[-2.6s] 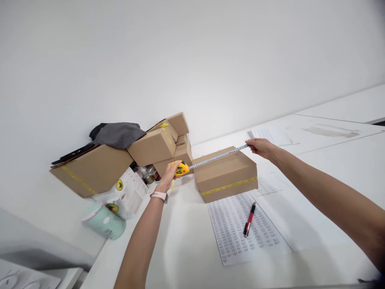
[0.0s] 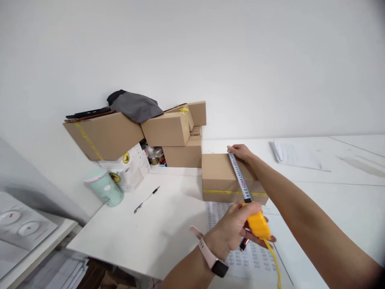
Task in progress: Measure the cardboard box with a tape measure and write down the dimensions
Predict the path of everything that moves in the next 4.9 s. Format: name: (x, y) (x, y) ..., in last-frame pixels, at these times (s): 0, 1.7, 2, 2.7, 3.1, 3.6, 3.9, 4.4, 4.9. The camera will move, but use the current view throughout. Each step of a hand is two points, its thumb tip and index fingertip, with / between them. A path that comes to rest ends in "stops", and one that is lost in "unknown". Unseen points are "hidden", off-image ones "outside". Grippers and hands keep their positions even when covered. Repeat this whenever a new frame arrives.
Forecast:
yellow tape measure: (259, 224) (250, 231) (257, 237) (263, 239) (259, 270) outside outside (227, 276) (228, 168)
red and black pen: (244, 242) (244, 242) (244, 242) (244, 242) (244, 242) (244, 242) (244, 242) (244, 242) (255, 238)
small cardboard box with yellow tape: (232, 178) hidden (230, 166) (233, 166) (235, 171) (238, 182) stops
left hand: (268, 209)/(261, 213) (265, 235)/(251, 224) (274, 241)/(257, 228) (281, 247)/(264, 231) outside/(256, 254) outside outside outside/(222, 242) (228, 177)/(230, 162)

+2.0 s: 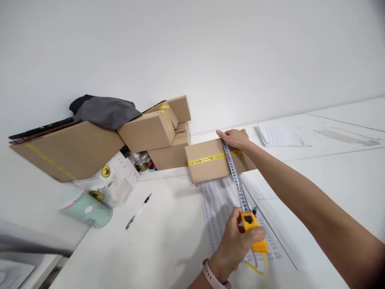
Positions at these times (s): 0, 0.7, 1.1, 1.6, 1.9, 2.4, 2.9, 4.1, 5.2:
yellow tape measure: (253, 230) (260, 231) (260, 266) outside outside (226, 285) (216, 164) stops
red and black pen: (254, 212) (254, 212) (254, 212) (254, 212) (254, 212) (254, 212) (244, 230) hidden (213, 250)
small cardboard box with yellow tape: (218, 160) (221, 160) (224, 165) (227, 175) stops
left hand: (270, 234)/(252, 222) (277, 237)/(259, 223) outside/(255, 249) outside outside outside/(217, 249) (217, 173)/(217, 157) (222, 244)/(233, 227) (220, 262)/(232, 230)
right hand: (217, 131)/(224, 144) (215, 136)/(229, 142) (220, 132)/(228, 146) (269, 185)/(254, 175) unknown

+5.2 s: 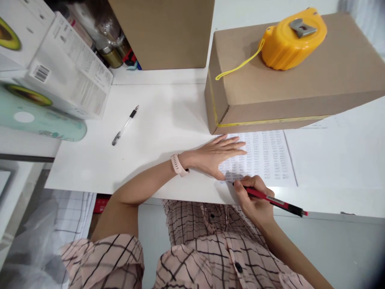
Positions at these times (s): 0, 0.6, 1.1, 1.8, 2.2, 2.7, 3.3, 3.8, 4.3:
red and black pen: (270, 200) (268, 199) (269, 199) (271, 199) (271, 199) (272, 198) (275, 199) (275, 199) (312, 183)
right hand: (234, 182)/(242, 191) (233, 183)/(240, 191) (233, 183)/(241, 192) (234, 182)/(242, 191) (235, 182)/(243, 191) (236, 182)/(244, 191) (237, 180)/(246, 191) (237, 180)/(247, 191) (293, 165)/(289, 157)

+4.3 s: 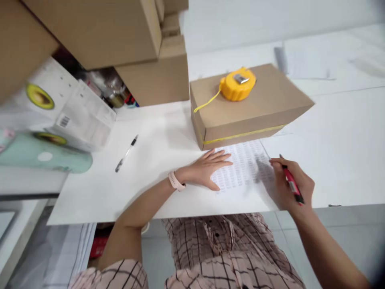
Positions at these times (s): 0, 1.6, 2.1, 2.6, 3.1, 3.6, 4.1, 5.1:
yellow tape measure: (238, 85) (186, 99) (173, 103) (173, 101) (180, 111) (272, 155) (277, 163) (200, 141)
red and black pen: (291, 181) (329, 181) stops
left hand: (219, 190)/(233, 165) (196, 80)/(183, 75) (175, 87)/(170, 85) (176, 86)/(173, 87) (197, 101)/(189, 95) (356, 171)/(309, 153) (350, 168)/(312, 150) (225, 145)/(207, 122)
right hand: (273, 167)/(268, 161) (321, 46)/(314, 46) (279, 76)/(274, 81) (278, 76)/(270, 89) (288, 62)/(292, 74) (226, 59)/(231, 72) (225, 70)/(229, 78) (312, 61)/(291, 64)

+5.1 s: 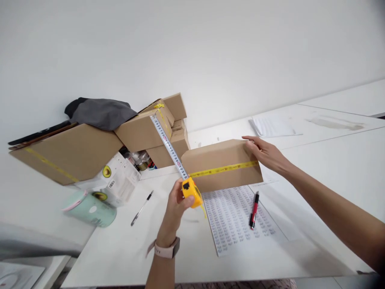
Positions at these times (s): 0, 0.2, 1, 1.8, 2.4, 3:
yellow tape measure: (192, 193) (192, 182) (246, 220) (247, 222) stops
small cardboard box with yellow tape: (222, 166) (221, 160) (215, 154) stops
left hand: (196, 194)/(192, 180) (200, 186)/(192, 173) (254, 226)/(244, 206) (257, 229)/(244, 211) (257, 231)/(243, 213) (259, 233)/(244, 215)
right hand: (245, 142)/(242, 141) (236, 134)/(234, 137) (219, 127)/(224, 137) (215, 131)/(224, 136) stops

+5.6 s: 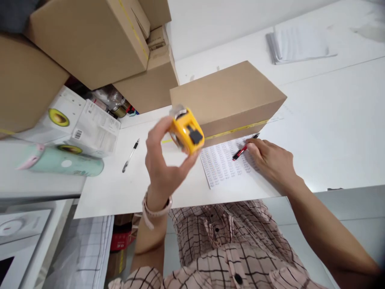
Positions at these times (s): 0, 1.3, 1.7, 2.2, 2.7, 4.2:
yellow tape measure: (187, 132) (198, 99) stops
red and black pen: (245, 147) (256, 187) (253, 187) (250, 187) (249, 187) (252, 186)
left hand: (200, 151)/(169, 118) (228, 202)/(230, 190) stops
right hand: (249, 143)/(246, 144) (227, 179)/(231, 180) (226, 180)/(235, 187) (224, 179)/(232, 188) (224, 178)/(232, 188) (226, 178)/(236, 188)

